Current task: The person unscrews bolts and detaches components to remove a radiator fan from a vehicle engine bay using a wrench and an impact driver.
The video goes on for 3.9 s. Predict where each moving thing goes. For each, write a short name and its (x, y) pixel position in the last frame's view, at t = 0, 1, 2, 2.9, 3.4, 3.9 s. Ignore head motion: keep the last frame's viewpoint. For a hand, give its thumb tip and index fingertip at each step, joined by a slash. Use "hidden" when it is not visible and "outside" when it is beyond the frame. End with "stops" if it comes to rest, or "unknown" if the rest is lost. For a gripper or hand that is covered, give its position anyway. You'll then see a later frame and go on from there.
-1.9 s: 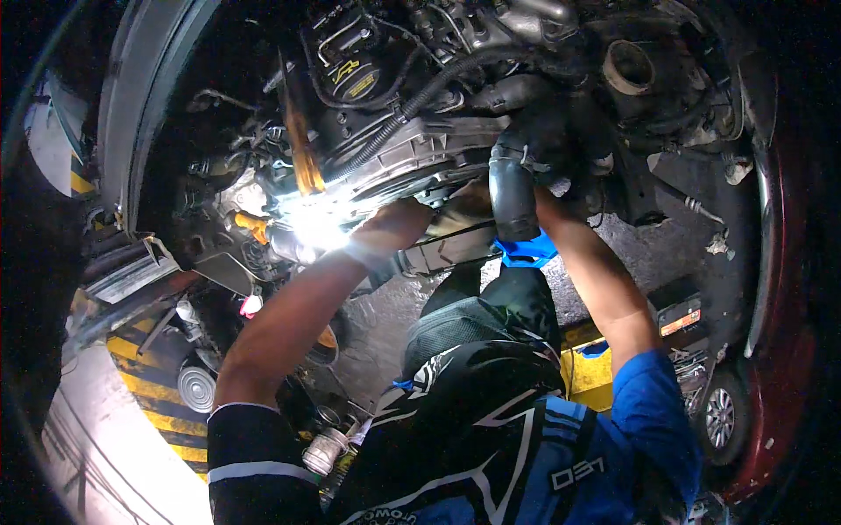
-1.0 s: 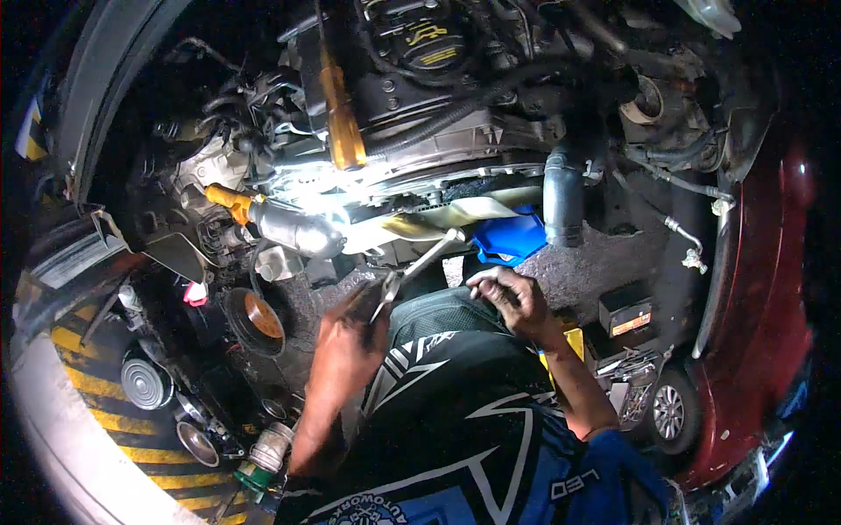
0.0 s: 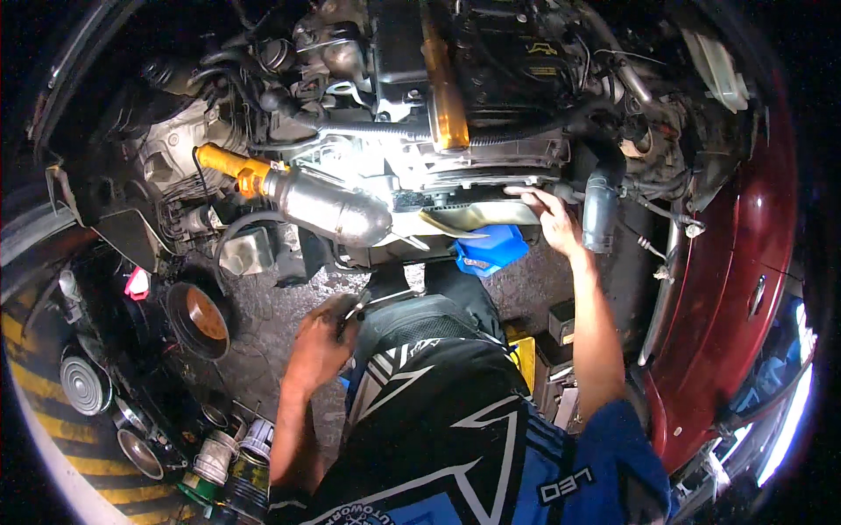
pair of silver wrenches: (372, 302) (362, 360) (411, 412) (359, 401) (365, 402) (363, 387)
left hand: (353, 324)/(351, 304) (362, 372)/(358, 361) (409, 415)/(413, 415) (356, 400)/(362, 401) (372, 403)/(372, 399) (366, 390)/(367, 394)
right hand: (532, 196)/(517, 188) (489, 209)/(470, 200) (497, 308)/(502, 296) (510, 325)/(511, 320) (469, 343)/(466, 330) (453, 256)/(466, 225)

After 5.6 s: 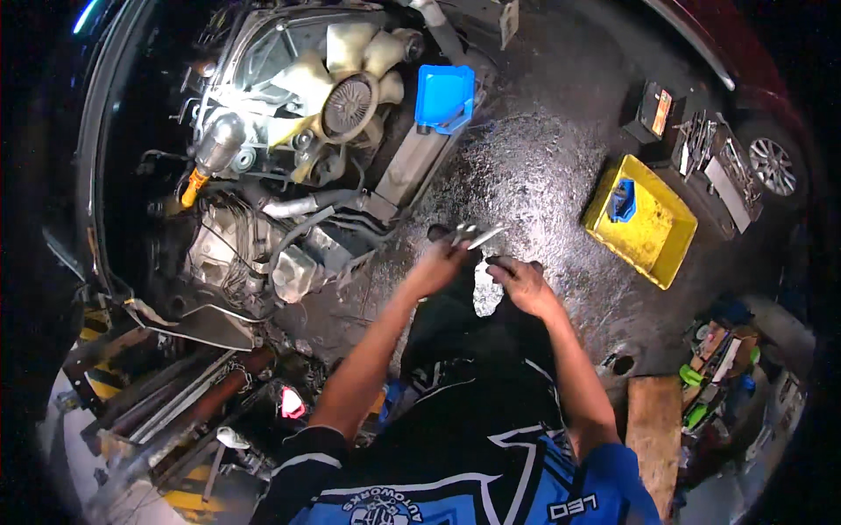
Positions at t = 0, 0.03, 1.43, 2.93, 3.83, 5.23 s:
pair of silver wrenches: (474, 239) (480, 240) (441, 197) (402, 161) stops
yellow-handled ratchet: hidden hidden hidden (85, 254) (85, 254) (159, 165)
left hand: (460, 251)/(457, 242) (479, 256)/(476, 242) (445, 208)/(439, 213) (303, 141)/(311, 135) (93, 221)/(93, 224) (85, 209)/(81, 200)
right hand: (490, 269)/(495, 262) (494, 279)/(500, 270) (515, 268)/(518, 257) (540, 221)/(543, 210) (530, 191)/(529, 172) (142, 196)/(128, 162)

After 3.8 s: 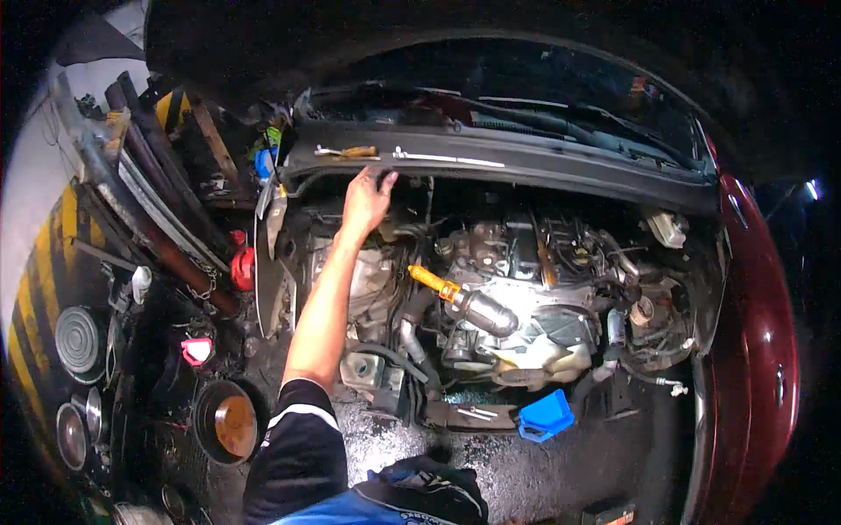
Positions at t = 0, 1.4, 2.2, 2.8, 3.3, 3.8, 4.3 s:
yellow-handled ratchet: (347, 152) (491, 305) (525, 467) (466, 442) (449, 435) (441, 401) (430, 368)
long chrome socket: hidden hidden hidden (488, 410) (486, 430) (491, 394) hidden
left hand: (394, 175)/(386, 168) (453, 227)/(459, 214) (348, 98)/(342, 84) (482, 400)/(484, 402) (488, 421)/(484, 431) (490, 386)/(495, 355) (485, 351)/(475, 334)
right hand: (516, 506)/(525, 496) (472, 306)/(498, 278) (522, 466)/(532, 468) (501, 429)/(497, 412) (487, 450)/(487, 436) (483, 402)/(495, 401) (485, 377)/(483, 373)

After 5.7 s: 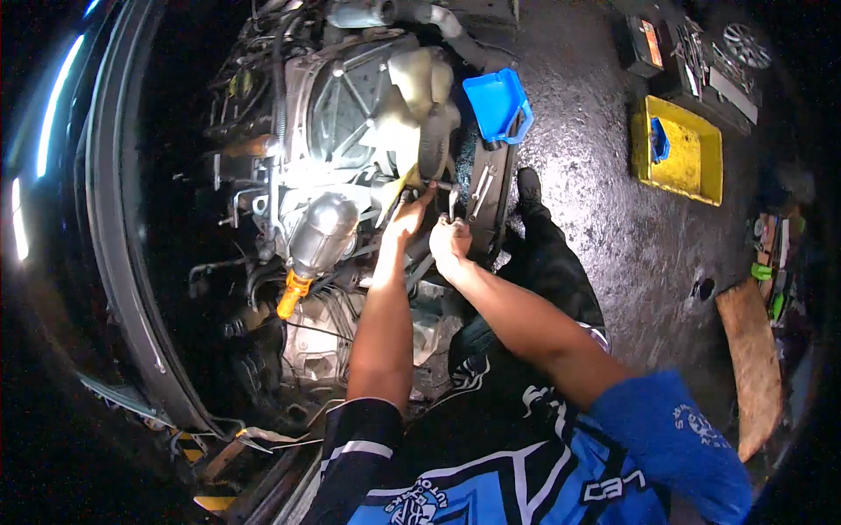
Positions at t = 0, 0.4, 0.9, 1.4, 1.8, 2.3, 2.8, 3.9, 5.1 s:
yellow-handled ratchet: (452, 214) (463, 211) (456, 215) (457, 213) (475, 196) (464, 179) (456, 174) (441, 164) (479, 144)
long chrome socket: (440, 185) (453, 181) (444, 185) (452, 172) (459, 160) (450, 150) (437, 144) (427, 140) (464, 117)
left hand: (435, 198)/(425, 191) (446, 185)/(434, 184) (440, 187)/(431, 186) (434, 180)/(419, 196) (433, 189)/(422, 188) (432, 190)/(426, 190) (426, 192)/(414, 189) (399, 223)/(397, 219) (430, 177)/(433, 179)
right hand: (442, 218)/(446, 231) (451, 214)/(457, 222) (451, 219)/(458, 224) (446, 180)/(446, 182) (466, 172)/(468, 166) (459, 155)/(457, 157) (453, 151)/(449, 158) (431, 166)/(435, 146) (462, 156)/(472, 159)

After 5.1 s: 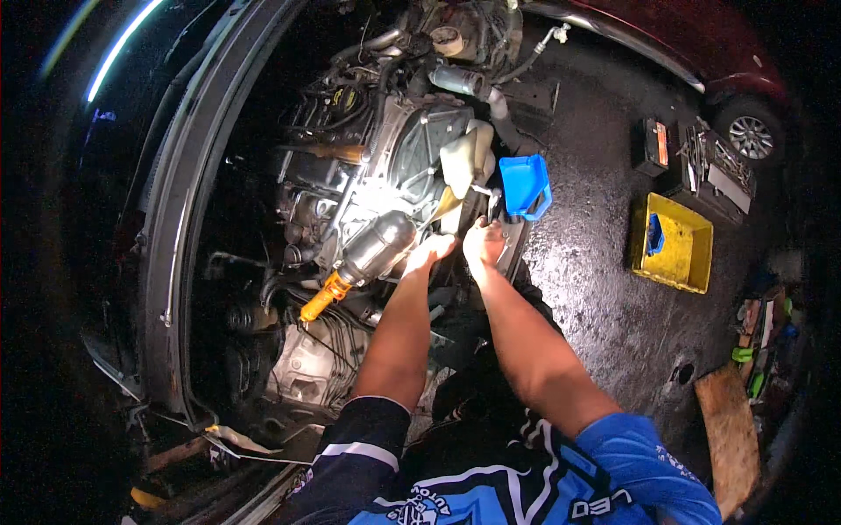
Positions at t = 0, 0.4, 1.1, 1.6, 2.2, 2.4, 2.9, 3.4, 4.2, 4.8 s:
yellow-handled ratchet: (490, 213) (475, 217) (498, 217) (484, 216) (479, 215) (462, 226) (491, 222) (497, 233) (468, 250) (470, 248)
long chrome socket: (481, 189) (464, 192) (483, 190) (475, 194) (472, 192) (455, 201) (483, 198) (487, 207) (461, 227) (463, 227)
left hand: (446, 236)/(446, 240) (432, 240)/(432, 243) (427, 262)/(427, 259) (430, 261)/(429, 262) (425, 263)/(431, 261) (425, 263)/(430, 261) (432, 261)/(430, 265) (425, 265)/(419, 265) (414, 257)/(409, 255) (429, 261)/(424, 261)
right hand: (475, 221)/(482, 226) (471, 225)/(475, 227) (489, 224)/(497, 219) (469, 228)/(475, 226) (462, 231)/(466, 230) (459, 233)/(462, 237) (476, 232)/(483, 231) (488, 243)/(495, 234) (459, 266)/(467, 255) (452, 267)/(464, 251)

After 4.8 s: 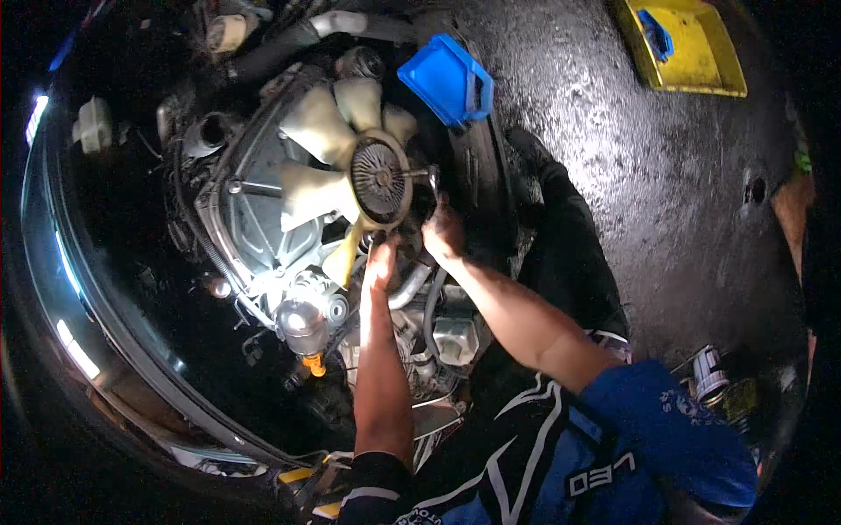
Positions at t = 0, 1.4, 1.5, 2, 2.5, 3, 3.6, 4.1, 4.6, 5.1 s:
yellow-handled ratchet: (436, 192) (452, 174) (455, 170) (491, 253) (535, 335) (655, 286) (679, 272) (672, 278) (684, 255) (678, 269)
long chrome socket: (414, 173) (432, 176) (434, 172) (449, 248) (443, 190) (414, 202) (399, 208) (405, 213) (398, 203) (401, 206)
left hand: (395, 240)/(395, 236) (407, 243)/(391, 240) (407, 244)/(388, 239) (498, 242)/(487, 243) (535, 330)/(540, 328) (645, 285)/(658, 277) (665, 272)/(685, 255) (657, 281)/(673, 264) (669, 256)/(690, 240) (662, 266)/(683, 250)
right hand: (427, 226)/(431, 200) (437, 183)/(442, 162) (442, 179)/(446, 157) (459, 243)/(470, 252) (453, 193)/(461, 195) (418, 204)/(425, 206) (395, 207)/(406, 213) (391, 212)/(406, 218) (396, 210)/(404, 207) (396, 211)/(406, 209)

